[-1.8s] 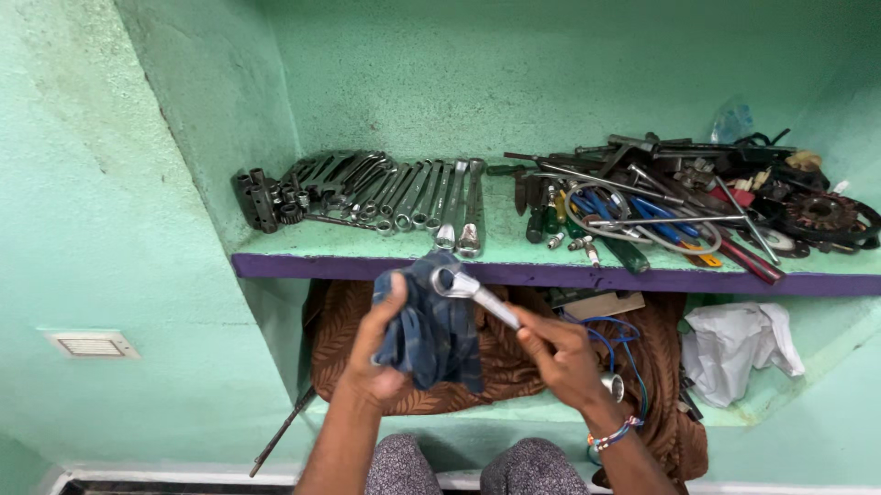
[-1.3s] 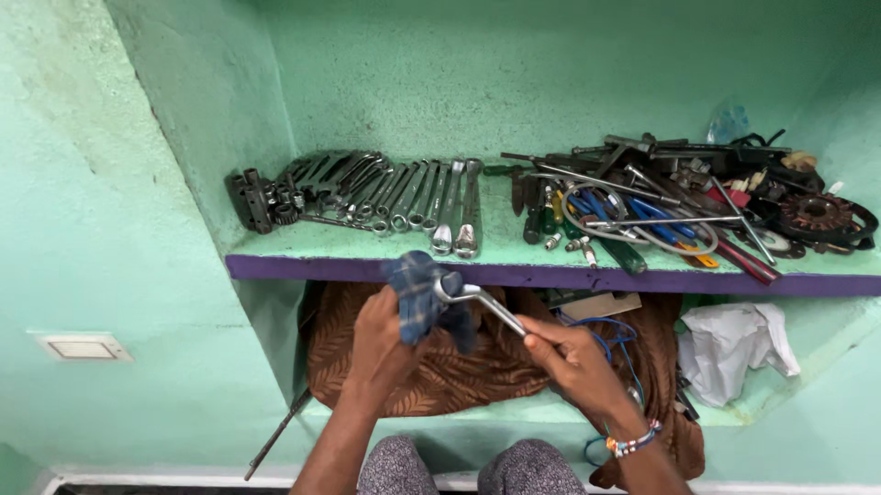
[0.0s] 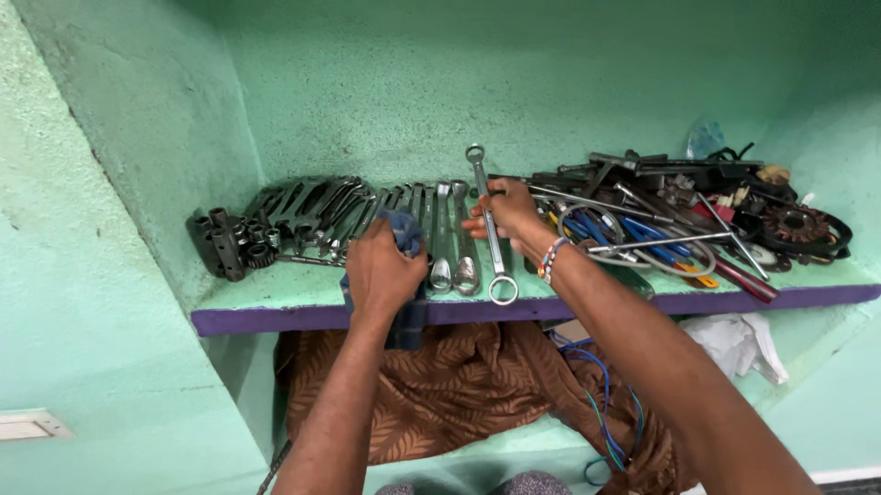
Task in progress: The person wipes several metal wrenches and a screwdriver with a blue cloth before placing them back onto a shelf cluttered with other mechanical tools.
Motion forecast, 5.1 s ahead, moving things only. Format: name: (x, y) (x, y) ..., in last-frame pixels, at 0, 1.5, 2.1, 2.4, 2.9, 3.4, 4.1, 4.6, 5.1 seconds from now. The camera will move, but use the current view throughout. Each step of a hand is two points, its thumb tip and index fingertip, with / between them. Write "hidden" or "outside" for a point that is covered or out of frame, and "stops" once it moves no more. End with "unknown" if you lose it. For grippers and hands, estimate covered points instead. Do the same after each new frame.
bunch of rusty chisels: (522, 219) (522, 219) (522, 219) (522, 219) (522, 219) (522, 219) (522, 219) (509, 225) (500, 230)
right hand: (483, 198)/(482, 190) (490, 244)/(485, 220) (488, 249)/(484, 221) (493, 219)/(487, 203) (573, 193)/(570, 187) (610, 296)/(604, 282) (582, 278)/(582, 267) (494, 228)/(508, 218) (488, 222)/(507, 214)

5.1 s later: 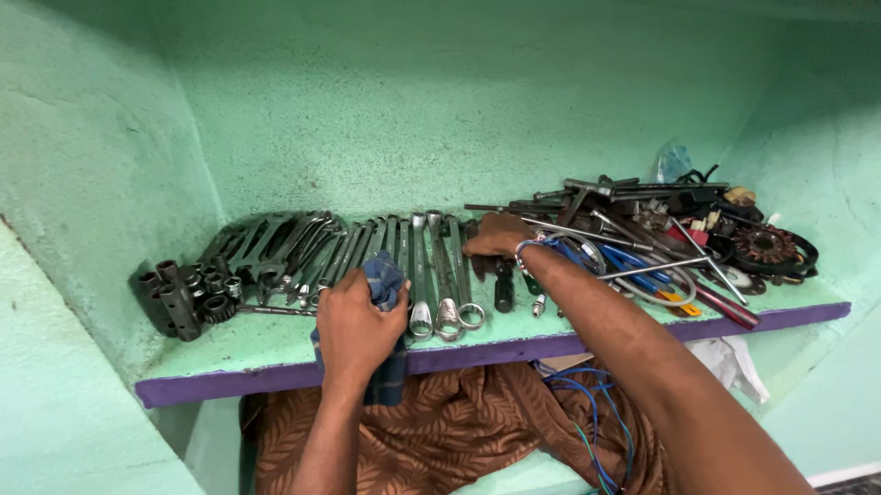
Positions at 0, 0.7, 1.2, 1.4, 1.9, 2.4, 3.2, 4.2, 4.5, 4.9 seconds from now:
bunch of rusty chisels: (482, 258) (485, 259) (535, 211) (566, 199) (568, 204) stops
small green-handled screwdriver: (487, 226) (487, 226) (487, 226) (487, 226) (487, 226) (477, 223) (479, 209) (616, 153) (595, 187) hidden
right hand: (469, 251)/(488, 241) (477, 251)/(486, 256) (543, 217)/(532, 217) (575, 203)/(578, 197) (534, 210)/(534, 199) (484, 228)/(469, 224) (485, 228)/(442, 223) (647, 119)/(627, 130) (596, 169)/(589, 171) (621, 191)/(622, 179)

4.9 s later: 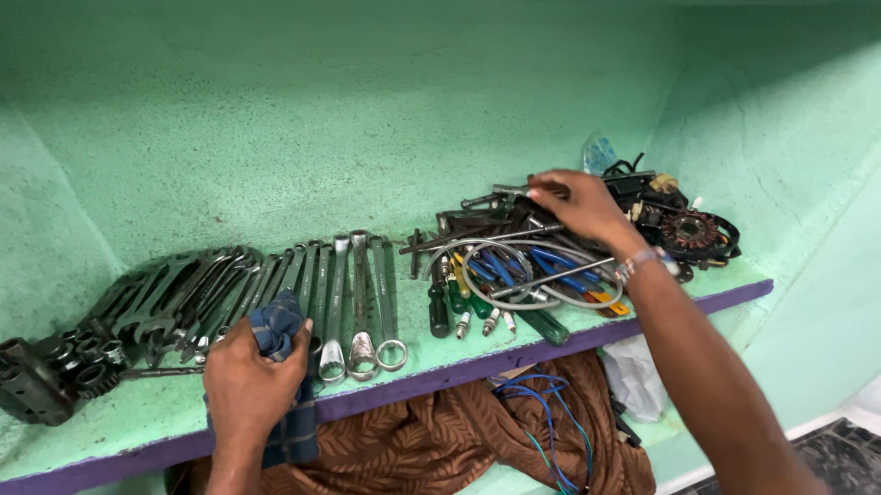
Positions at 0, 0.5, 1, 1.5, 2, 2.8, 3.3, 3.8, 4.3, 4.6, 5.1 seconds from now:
blue checked cloth: (281, 374) (248, 358) (472, 324) (483, 314) (482, 311) (526, 459) (451, 445) (318, 360) (385, 481) (390, 464) (379, 472)
long green-handled screwdriver: (527, 312) (527, 312) (533, 319) (600, 366) (604, 434) (533, 415) (438, 423) (433, 493) (426, 421) (361, 429) (364, 435)
left hand: (305, 324)/(283, 326) (253, 318)/(232, 332) (523, 329)/(500, 307) (523, 336)/(511, 299) (524, 337)/(510, 302) (463, 410)/(504, 410) (436, 388)/(430, 389) (271, 274)/(288, 290) (343, 435)/(406, 424) (364, 414)/(382, 412) (347, 418)/(372, 404)
right hand: (531, 195)/(532, 181) (542, 354)/(568, 316) (536, 337)/(542, 311) (666, 417)/(676, 402) outside/(607, 478) (563, 464)/(544, 432) outside outside (449, 483)/(445, 436) outside outside

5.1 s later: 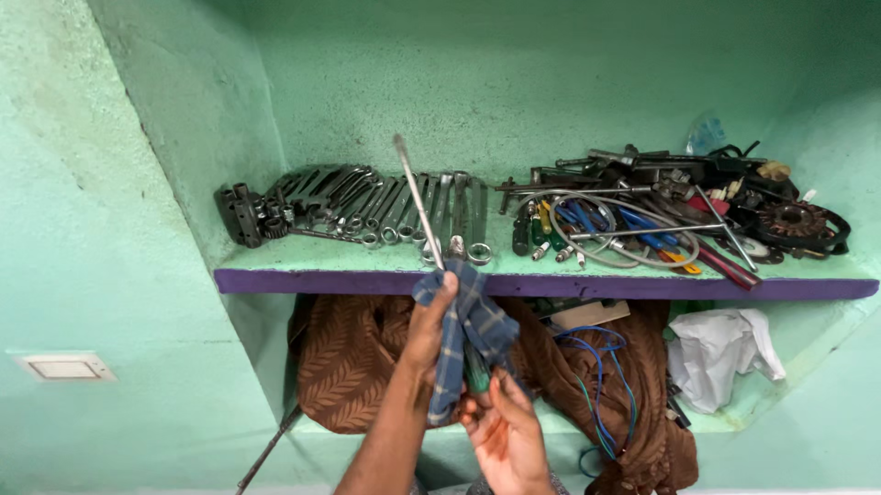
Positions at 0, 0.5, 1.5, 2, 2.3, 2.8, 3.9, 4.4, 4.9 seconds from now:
blue checked cloth: (463, 326) (470, 376) (496, 425) (420, 408) (361, 239) (384, 228) (378, 232) stops
long green-handled screwdriver: (454, 302) (459, 324) (521, 387) (580, 389) (566, 399) (538, 395) (500, 227) (492, 226) (492, 226)
left hand: (448, 279)/(465, 281) (468, 341)/(477, 345) (497, 397)/(512, 394) (437, 380)/(438, 382) (391, 212)/(390, 211) (428, 226)/(420, 217) (425, 227)/(410, 224) stops
right hand: (499, 385)/(492, 377) (487, 397)/(490, 380) (519, 392)/(526, 384) (593, 390)/(572, 384) (575, 398)/(560, 393) (538, 403)/(537, 390) (491, 213)/(508, 212) (511, 182)/(521, 185) (553, 214)/(561, 203)

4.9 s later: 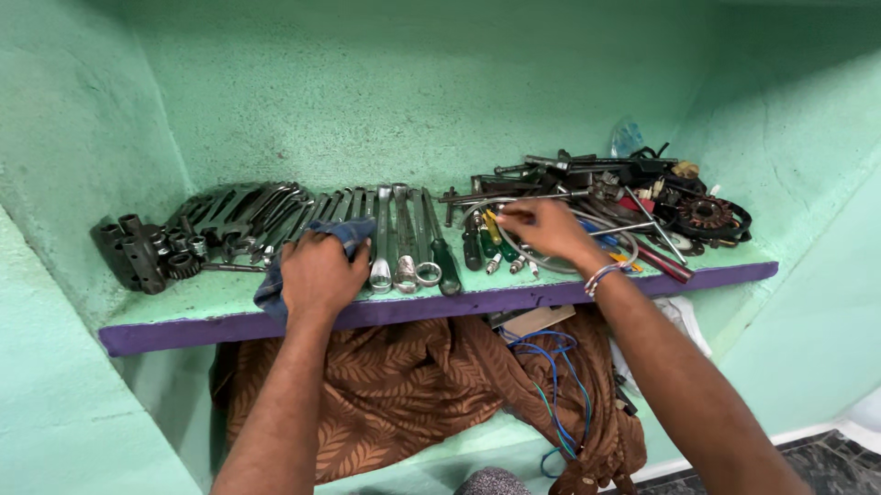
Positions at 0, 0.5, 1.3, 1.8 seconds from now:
right hand: (499, 224)/(504, 211) (484, 252)/(476, 241) (494, 228)/(495, 215) (463, 213)/(460, 204)

